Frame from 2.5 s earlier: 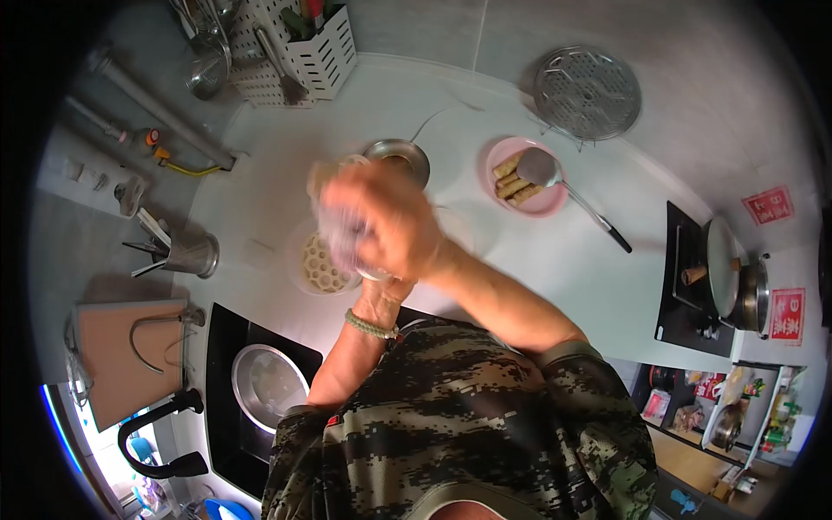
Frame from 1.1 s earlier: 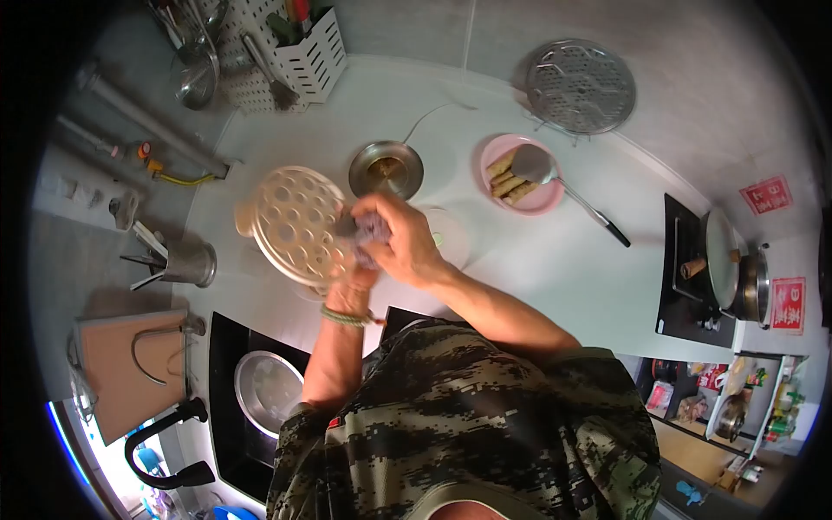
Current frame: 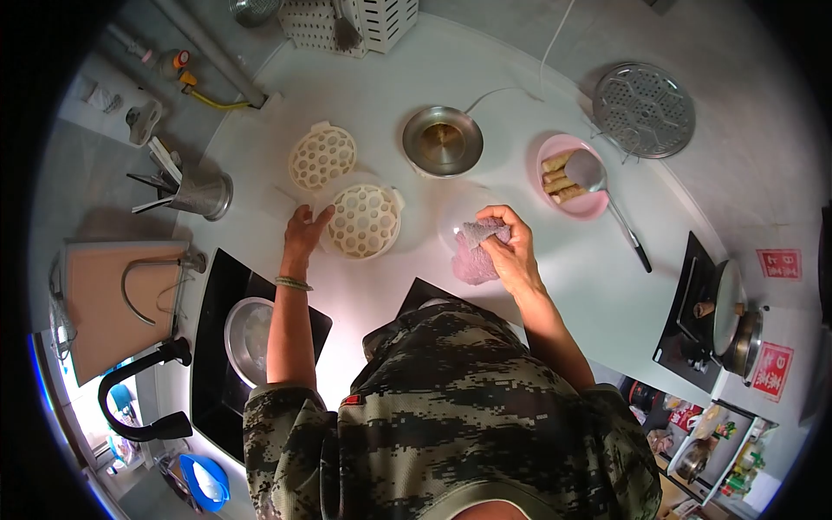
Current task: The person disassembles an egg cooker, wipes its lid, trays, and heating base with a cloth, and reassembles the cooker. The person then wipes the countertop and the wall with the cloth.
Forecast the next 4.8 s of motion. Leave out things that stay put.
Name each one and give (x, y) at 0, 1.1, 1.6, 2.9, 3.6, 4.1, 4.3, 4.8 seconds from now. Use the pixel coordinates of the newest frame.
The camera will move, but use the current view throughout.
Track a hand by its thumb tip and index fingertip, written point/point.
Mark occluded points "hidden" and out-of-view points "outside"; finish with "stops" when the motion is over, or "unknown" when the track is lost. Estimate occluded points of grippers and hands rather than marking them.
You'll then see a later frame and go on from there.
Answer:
pink-grey cloth: (476, 252) (503, 191) (440, 210) (462, 179) (502, 168) (494, 174) (516, 156) (480, 168)
translucent plastic steamer ring: (356, 216) (350, 211) (366, 155) (408, 215) (434, 166) (399, 141) (413, 148) (399, 145)
left hand: (332, 210)/(312, 210) (316, 224)/(324, 211) (360, 200)/(356, 162) (372, 176)/(374, 152) (400, 194)/(376, 158) (377, 170)/(369, 146) (398, 186)/(376, 155) (385, 182)/(370, 157)
right hand: (476, 235)/(478, 218) (516, 171)/(526, 147) (425, 249)/(427, 198) (474, 192)/(459, 158) (488, 183)/(512, 142) (470, 221)/(473, 174) (507, 185)/(510, 134) (435, 206)/(492, 161)

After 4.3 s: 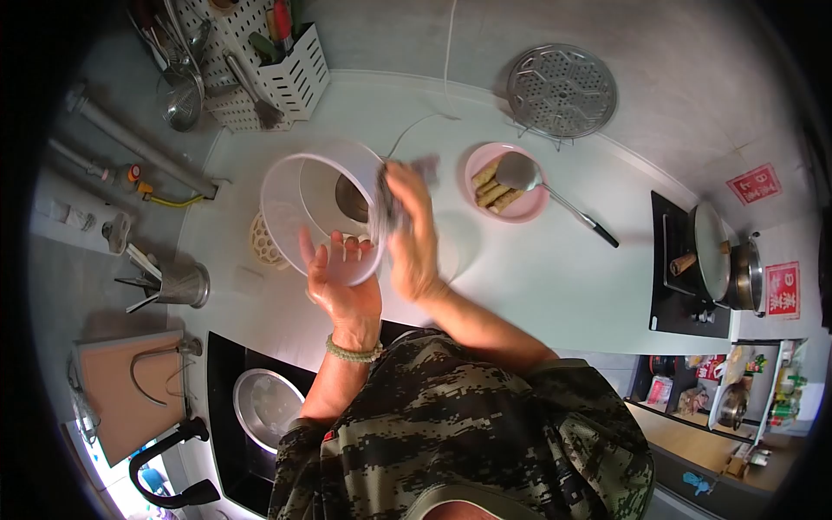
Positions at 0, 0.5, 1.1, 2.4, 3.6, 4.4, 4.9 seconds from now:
pink-grey cloth: (394, 198) (370, 218) (377, 189) (426, 195) (396, 267) (326, 266) (358, 284)
cream perforated egg tray: (346, 253) (346, 253) (346, 253) (346, 253) (346, 253) (346, 253) (299, 283)
translucent plastic steamer ring: (325, 213) (312, 216) (314, 213) (373, 240) (268, 290) (255, 317) (255, 317)
left hand: (320, 250)/(303, 226) (310, 249)/(299, 229) (280, 226)/(285, 202) (340, 250)/(328, 225) (269, 315)/(273, 306) (256, 345)/(256, 343) (328, 295)/(304, 287)
right hand: (391, 227)/(385, 180) (344, 261)/(376, 209) (369, 228)/(378, 171) (430, 224)/(431, 172) (401, 238)/(397, 236) (322, 248)/(324, 237) (353, 278)/(350, 262)

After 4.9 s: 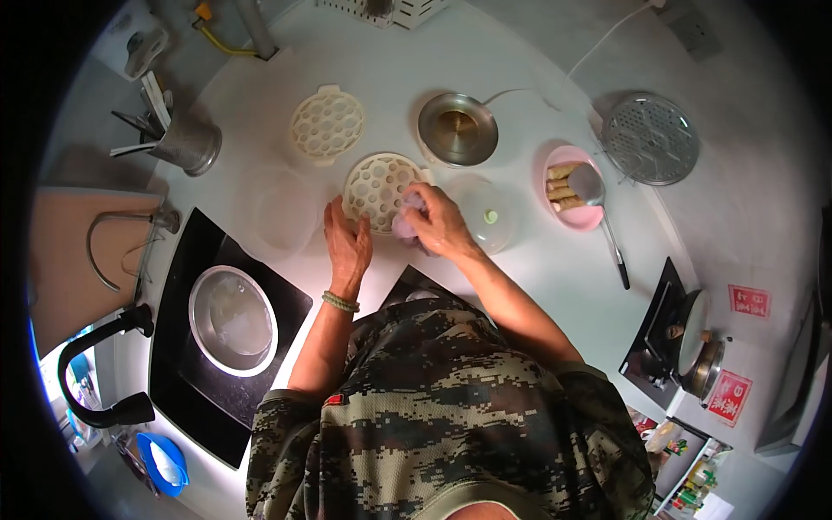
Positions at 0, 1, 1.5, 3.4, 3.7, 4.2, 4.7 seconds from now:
pink-grey cloth: (410, 218) (382, 209) (425, 190) (395, 183) (399, 130) (522, 190) (496, 167)
cream perforated egg tray: (383, 192) (413, 178) (426, 161) (306, 206) (347, 222) (396, 217) (399, 221)
left hand: (364, 215)/(338, 195) (360, 220)/(361, 200) (371, 202)/(371, 179) (373, 228)/(386, 216) (358, 224)/(382, 222) (369, 200)/(375, 195) (369, 199)/(365, 179)
right hand: (407, 209)/(410, 191) (379, 225)/(374, 195) (399, 214)/(396, 192) (351, 228)/(346, 220) (399, 182)/(396, 173) (516, 146)/(513, 158) (503, 132)/(505, 137)

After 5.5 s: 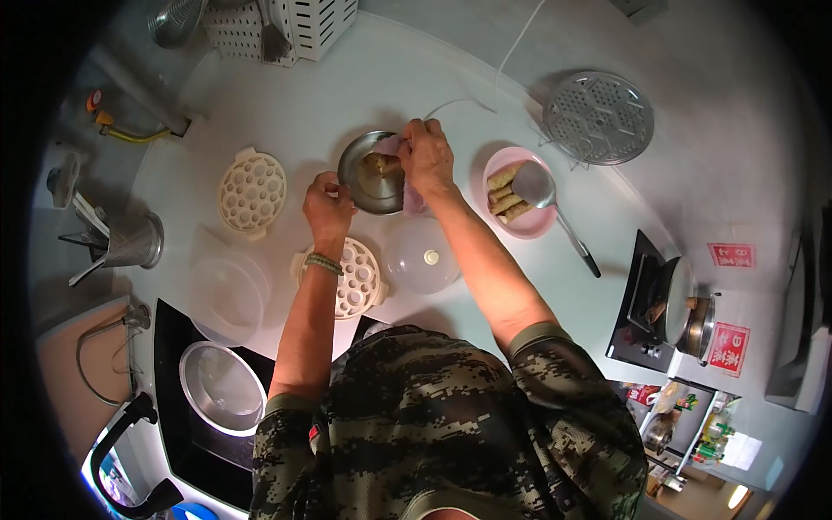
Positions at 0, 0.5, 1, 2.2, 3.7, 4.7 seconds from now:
pink-grey cloth: (404, 169) (411, 168) (390, 170) (417, 161) (398, 168) (375, 169)
egg cooker heating base with steel dish: (377, 172) (377, 172) (376, 172) (387, 178) (394, 184) (399, 179)
left hand: (344, 184)/(336, 177) (341, 182)/(336, 175) (341, 181)/(336, 175) (351, 180)/(341, 168) (353, 183)/(353, 159) (358, 178)/(355, 157)
right hand: (400, 149)/(399, 142) (404, 146)/(403, 142) (396, 164)/(391, 156) (402, 147)/(406, 132) (407, 175)/(403, 160) (388, 186)/(379, 174)

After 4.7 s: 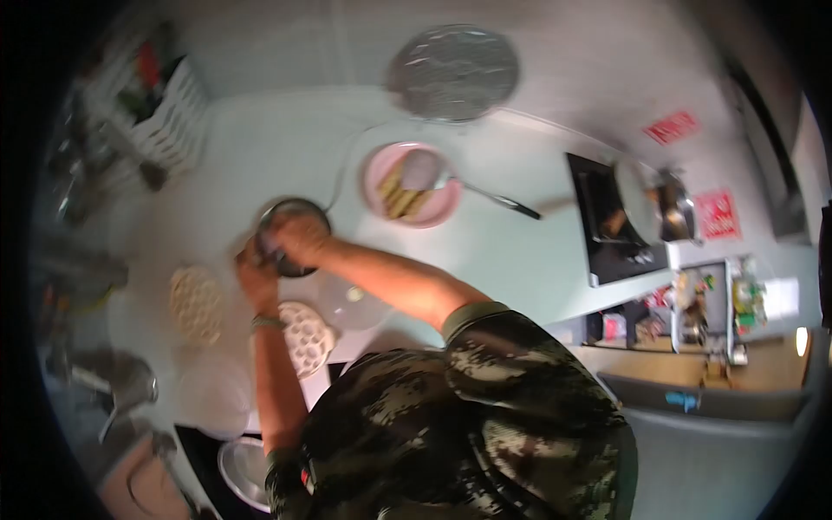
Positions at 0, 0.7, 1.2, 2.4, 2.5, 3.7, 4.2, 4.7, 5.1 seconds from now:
pink-grey cloth: (273, 238) (272, 219) (296, 217) (287, 208) (285, 206) (299, 196) (317, 222) (279, 203) (292, 238)
egg cooker heating base with steel dish: (294, 237) (288, 232) (289, 231) (305, 222) (304, 222) (308, 213) (307, 220) (308, 225) (311, 218)
left hand: (266, 251)/(255, 235) (272, 256)/(251, 240) (265, 255)/(252, 241) (263, 221)/(263, 210) (263, 223)/(264, 214) (267, 217)/(265, 214) (267, 214)/(266, 211) stops
right hand: (290, 246)/(278, 240) (285, 220)/(270, 213) (302, 216)/(297, 212) (295, 249)/(281, 250) (293, 239)/(280, 237) (292, 215)/(288, 206) (316, 243)/(306, 241) (306, 213)/(294, 190) (309, 243)/(301, 235)

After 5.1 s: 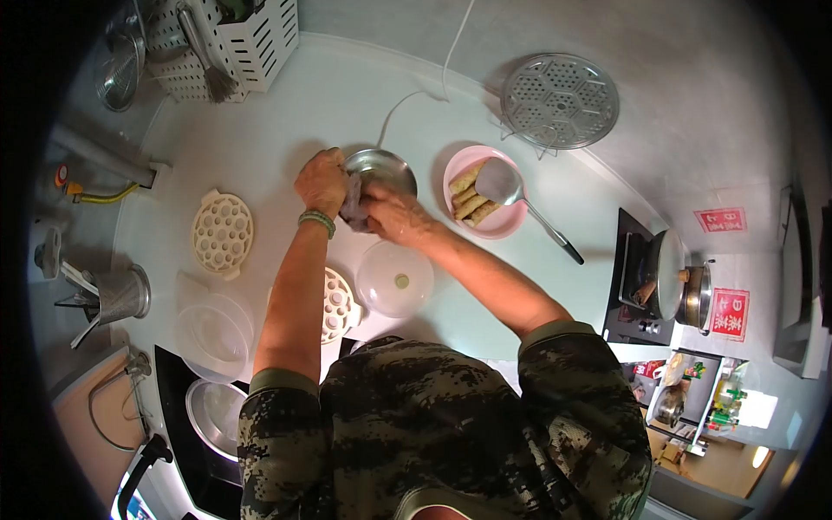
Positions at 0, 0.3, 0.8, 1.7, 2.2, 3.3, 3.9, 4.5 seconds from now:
pink-grey cloth: (354, 203) (351, 208) (354, 213) (359, 205) (378, 163) (369, 211) (390, 184) (386, 175)
left hand: (337, 165)/(337, 165) (336, 167)/(340, 165) (336, 168)/(340, 167) (343, 164)/(342, 161) (352, 229)/(338, 228) (344, 214)/(336, 199) (344, 203)/(339, 188) (343, 200)/(339, 189)
right hand: (370, 214)/(364, 203) (359, 205)/(358, 198) (366, 208)/(359, 196) (371, 204)/(364, 193) (390, 166)/(390, 138) (382, 207)/(371, 207) (396, 193)/(392, 191) (373, 204)/(363, 198)

